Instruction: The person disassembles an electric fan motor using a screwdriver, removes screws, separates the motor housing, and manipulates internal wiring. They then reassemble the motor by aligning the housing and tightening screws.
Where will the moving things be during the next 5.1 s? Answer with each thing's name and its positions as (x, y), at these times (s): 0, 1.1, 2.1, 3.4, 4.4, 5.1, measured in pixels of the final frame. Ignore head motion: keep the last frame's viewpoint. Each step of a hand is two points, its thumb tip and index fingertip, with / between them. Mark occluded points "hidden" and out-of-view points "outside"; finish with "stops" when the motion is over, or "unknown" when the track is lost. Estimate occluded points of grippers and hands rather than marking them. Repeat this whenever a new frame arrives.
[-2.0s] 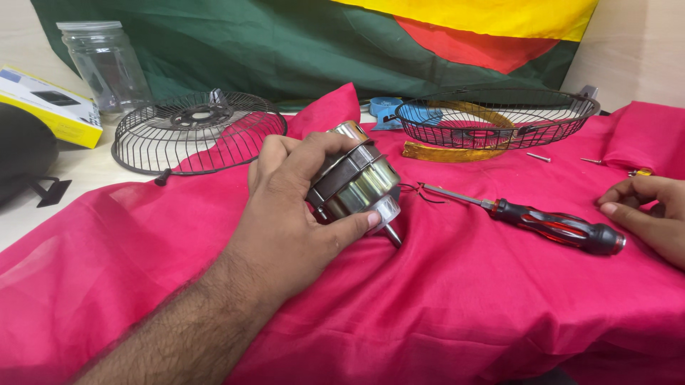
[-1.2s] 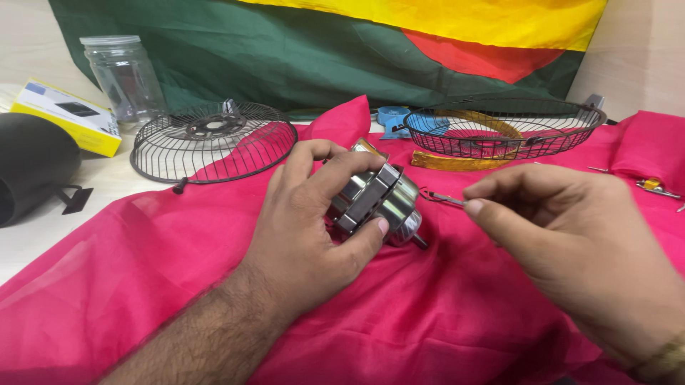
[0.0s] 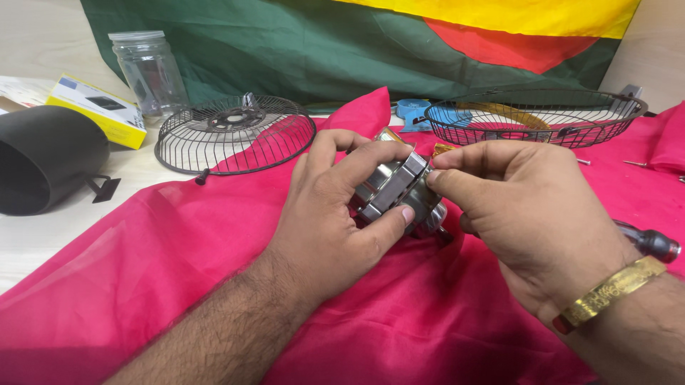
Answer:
right hand: (434, 174)/(432, 170) (436, 163)/(422, 172) (457, 176)/(439, 169) (468, 201)/(435, 163) (444, 201)/(422, 167) (460, 211)/(434, 172)

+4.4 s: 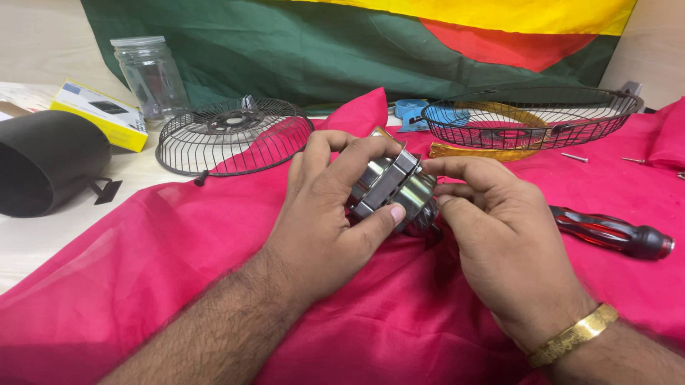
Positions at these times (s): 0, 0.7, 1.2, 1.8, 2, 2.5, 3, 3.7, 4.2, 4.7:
right hand: (441, 199)/(419, 166) (456, 210)/(431, 171) (465, 216)/(439, 163) (458, 221)/(429, 173) (463, 221)/(438, 171) (455, 218)/(425, 168) (461, 219)/(431, 170) (463, 225)/(427, 174) (478, 214)/(451, 159) (476, 227)/(435, 178)

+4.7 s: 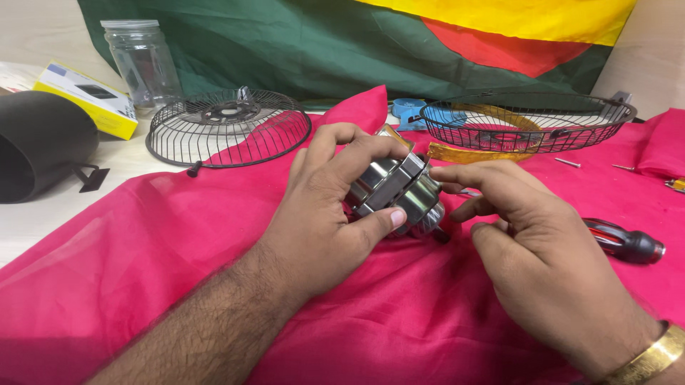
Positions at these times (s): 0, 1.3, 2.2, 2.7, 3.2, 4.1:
metal fan motor: (393, 187) (386, 189) (411, 165) (406, 173) (406, 216) (379, 243)
red and black screwdriver: (608, 236) (547, 217) (638, 179) (676, 258) hidden hidden
left hand: (393, 223)/(402, 152) (407, 240)/(396, 151) (401, 220)/(429, 126) (414, 238)/(425, 135) (408, 288)/(406, 167) (395, 316)/(365, 188)
right hand: (478, 228)/(437, 177) (539, 224)/(533, 191) outside outside outside outside

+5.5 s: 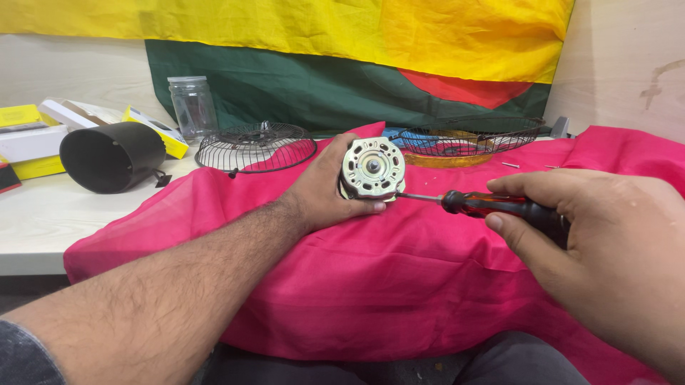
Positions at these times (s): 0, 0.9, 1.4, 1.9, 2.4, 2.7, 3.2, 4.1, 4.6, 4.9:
red and black screwdriver: (479, 204) (463, 181) (450, 164) (440, 191) (451, 182) (447, 192) (464, 191) (473, 184) (480, 188) (484, 190)
left hand: (383, 211)/(364, 135) (382, 210)/(365, 139) (383, 210)/(365, 140) (382, 210)/(363, 140) (380, 209)/(361, 140) (380, 209)/(361, 139) (376, 207)/(356, 143) (367, 221)/(369, 133) (374, 219)/(375, 140) (377, 219)/(374, 140)
right hand: (495, 220)/(505, 190) (478, 196)/(489, 160) (462, 155)/(496, 167) (462, 221)/(493, 204) (457, 193)/(483, 191) (457, 214)/(481, 205) (493, 187)/(521, 215) (469, 178)/(475, 153) (404, 152)/(399, 164) (407, 150)/(395, 171)

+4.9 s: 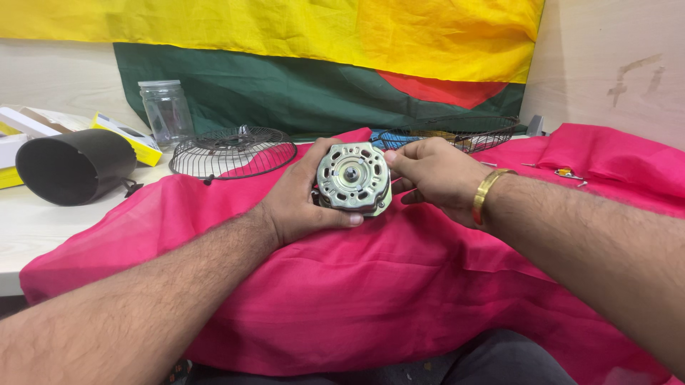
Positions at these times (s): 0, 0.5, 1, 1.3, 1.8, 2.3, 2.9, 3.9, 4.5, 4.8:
metal fan motor: (352, 179) (348, 180) (360, 188) (358, 185) (362, 198) (367, 192) (366, 190) (369, 197) stops
red and black screwdriver: (432, 187) (413, 188) stops
long silver screw: (488, 164) (488, 164) (488, 164) (482, 162) (468, 158) (408, 156) (394, 156) hidden (404, 141) (412, 148)
left hand: (360, 224)/(355, 145) (359, 223)/(349, 150) (365, 234)/(356, 160) (365, 230)/(355, 157) (368, 242)/(359, 168) (371, 238)/(366, 157) (356, 179)/(348, 147) (390, 171)/(389, 169) (385, 165)/(386, 177) (385, 164)/(386, 175)
right hand: (389, 154)/(378, 175) (561, 170)/(557, 165) (512, 177)/(494, 169) (514, 177)/(511, 173) (483, 168)/(478, 161) (419, 154)/(417, 154) (395, 158)/(395, 159) (389, 152)/(393, 155) (406, 147)/(410, 147) (419, 154)/(419, 151)

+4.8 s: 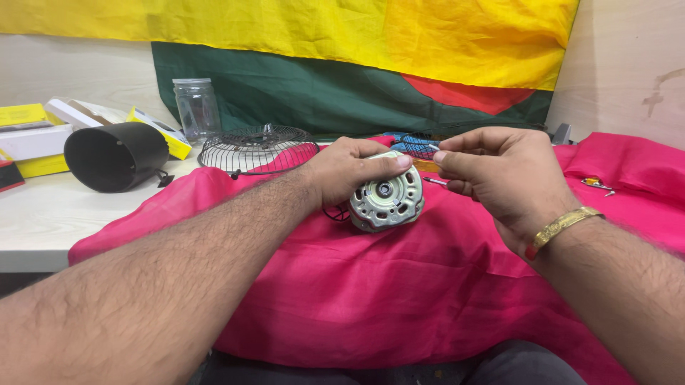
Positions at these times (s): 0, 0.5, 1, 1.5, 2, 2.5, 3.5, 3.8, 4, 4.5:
metal fan motor: (385, 194) (388, 195) (386, 192) (388, 191) (387, 190) (388, 193) (402, 189) stops
long silver screw: (433, 148) (416, 157) (425, 152) (414, 154) (409, 149) (412, 154) (417, 165) hidden hidden hidden
left hand: (407, 162)/(406, 174) (412, 166)/(407, 172) (405, 159)/(400, 168) (405, 156)/(396, 164) (405, 156)/(397, 162) (407, 168)/(396, 157) (428, 204)/(403, 155) (430, 204)/(403, 152) (425, 207)/(401, 153) (416, 200)/(395, 155)
right hand: (442, 153)/(441, 150) (430, 157)/(426, 161) (432, 156)/(431, 160) (418, 154)/(417, 158) (410, 152)/(418, 157) (406, 151)/(411, 153) (427, 165)/(441, 163) (420, 165)/(424, 164) (418, 166)/(423, 165) (505, 164)/(503, 172)

